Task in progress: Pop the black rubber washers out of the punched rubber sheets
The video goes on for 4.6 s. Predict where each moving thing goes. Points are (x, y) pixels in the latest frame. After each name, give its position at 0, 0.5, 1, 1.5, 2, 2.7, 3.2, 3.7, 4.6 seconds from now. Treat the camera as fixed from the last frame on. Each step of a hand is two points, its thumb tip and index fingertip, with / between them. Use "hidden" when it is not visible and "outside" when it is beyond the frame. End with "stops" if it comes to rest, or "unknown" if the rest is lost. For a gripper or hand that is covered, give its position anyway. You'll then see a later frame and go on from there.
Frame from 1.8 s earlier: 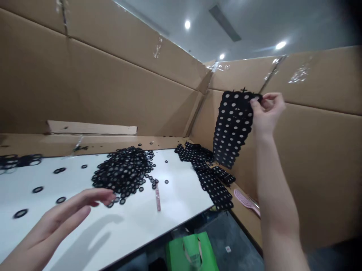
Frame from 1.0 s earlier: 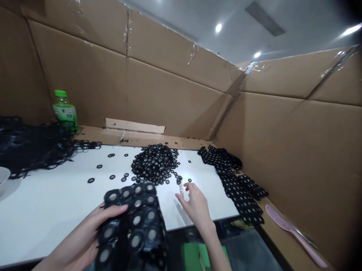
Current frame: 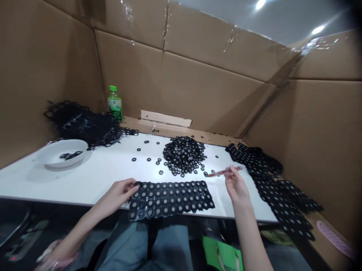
pink pen-style craft knife: (225, 172) (164, 169) (161, 176) (163, 177) (159, 182) (170, 178) (170, 177) (173, 175) (178, 176)
left hand: (141, 186)/(138, 191) (138, 186)/(131, 194) (136, 186)/(133, 192) (135, 186)/(132, 193) (135, 186)/(133, 192) (145, 182)/(143, 186) (144, 183)/(143, 187) (145, 180)/(144, 187) (152, 183)/(148, 186)
right hand: (228, 165)/(230, 167) (161, 159)/(165, 168) (148, 170)/(154, 172) (144, 179)/(151, 182) (142, 183)/(147, 187) (154, 173)/(161, 178) (151, 179)/(157, 182) (156, 174)/(164, 177) (160, 176)/(167, 180)

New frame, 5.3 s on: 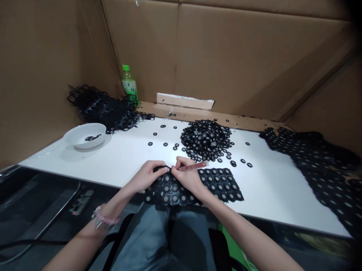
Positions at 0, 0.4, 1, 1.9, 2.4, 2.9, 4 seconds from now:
pink pen-style craft knife: (192, 167) (204, 163) (198, 168) (210, 162) (204, 165) (219, 163) (225, 163)
left hand: (169, 168)/(168, 173) (175, 170)/(173, 174) (175, 169)/(174, 175) (182, 169)/(177, 175) (182, 169)/(181, 173) (192, 171)/(187, 174) (196, 168)/(193, 172)
right hand: (175, 166)/(181, 171) (185, 164)/(191, 167) (180, 168)/(186, 172) (190, 165)/(197, 168) (188, 166)/(195, 170) (198, 164)/(205, 167) (204, 163)/(211, 167)

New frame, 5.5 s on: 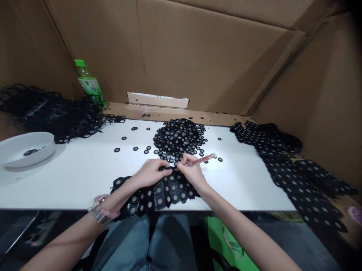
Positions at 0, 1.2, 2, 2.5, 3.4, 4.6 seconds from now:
pink pen-style craft knife: (200, 160) (205, 160) (213, 161) (210, 160) (211, 161) (218, 169)
left hand: (172, 170)/(170, 172) (178, 168)/(175, 172) (178, 166)/(177, 171) (185, 167)/(181, 171) (184, 167)/(183, 170) (189, 171)/(189, 172)
right hand: (179, 164)/(185, 167) (185, 163)/(191, 166) (193, 159)/(200, 163) (192, 162)/(197, 165) (191, 162)/(198, 165) (197, 167)/(204, 173)

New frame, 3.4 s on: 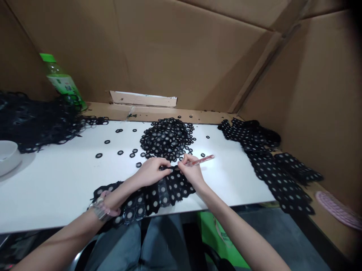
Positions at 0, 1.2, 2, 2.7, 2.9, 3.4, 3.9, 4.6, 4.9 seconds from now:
black punched rubber sheet: (148, 197) (147, 198) (150, 198) (148, 202) (153, 210) (271, 206) (205, 201) (201, 201) (202, 197)
pink pen-style craft knife: (199, 162) (205, 169) (217, 173) (290, 231) outside hidden (188, 177) (179, 181) (189, 172)
left hand: (171, 170)/(171, 173) (177, 173)/(177, 174) (179, 170)/(176, 168) (182, 180)/(189, 182) (201, 185)/(208, 184) (219, 172)/(206, 169) (158, 187)/(156, 184) (157, 187)/(154, 182) (161, 182)/(154, 185)
right hand: (179, 163)/(185, 167) (185, 169)/(192, 174) (197, 162)/(204, 170) (257, 194)/(267, 212) (308, 224)/(323, 258) outside (165, 173)/(173, 179) (161, 180)/(167, 188) (165, 174)/(174, 177)

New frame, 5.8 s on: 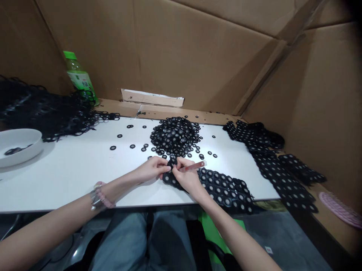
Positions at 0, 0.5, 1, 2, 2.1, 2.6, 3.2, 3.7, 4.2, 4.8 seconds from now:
black punched rubber sheet: (210, 186) (211, 184) (211, 185) (207, 184) (206, 184) (208, 184) (202, 183) stops
pink pen-style craft knife: (191, 168) (208, 165) (204, 165) (213, 168) (212, 169) (208, 168) (215, 172) (218, 176) (216, 176) (225, 176)
left hand: (173, 169)/(163, 174) (178, 165)/(174, 162) (177, 170)/(175, 155) (186, 175)/(177, 171) (184, 177)/(175, 172) (181, 175)/(175, 176) (181, 170)/(178, 172) (187, 175)/(175, 172) unknown
right hand: (175, 166)/(182, 172) (188, 161)/(197, 167) (184, 165)/(190, 170) (193, 162)/(202, 169) (192, 164)/(200, 170) (188, 170)/(194, 174) (194, 165)/(203, 173) (195, 169)/(202, 177) (193, 170)/(199, 177) (205, 164)/(210, 174)

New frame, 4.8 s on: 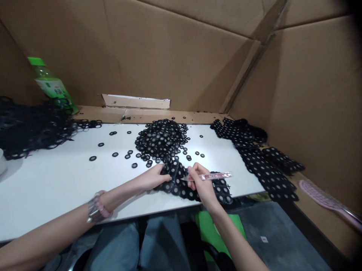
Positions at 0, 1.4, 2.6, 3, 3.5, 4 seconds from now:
black punched rubber sheet: (189, 185) (193, 185) (185, 178) (183, 177) (185, 178) (186, 180)
pink pen-style craft knife: (208, 177) (205, 181) (203, 170) (200, 173) (207, 170) (209, 173)
left hand: (171, 177)/(172, 175) (179, 180)/(177, 169) (175, 174)/(174, 168) (176, 173)/(172, 166) (179, 174)/(176, 167) (182, 177)/(177, 174)
right hand: (188, 166)/(193, 176) (182, 175)/(190, 183) (181, 168)/(188, 173) (179, 169)/(186, 176) (189, 162)/(195, 170) (187, 170)/(194, 177)

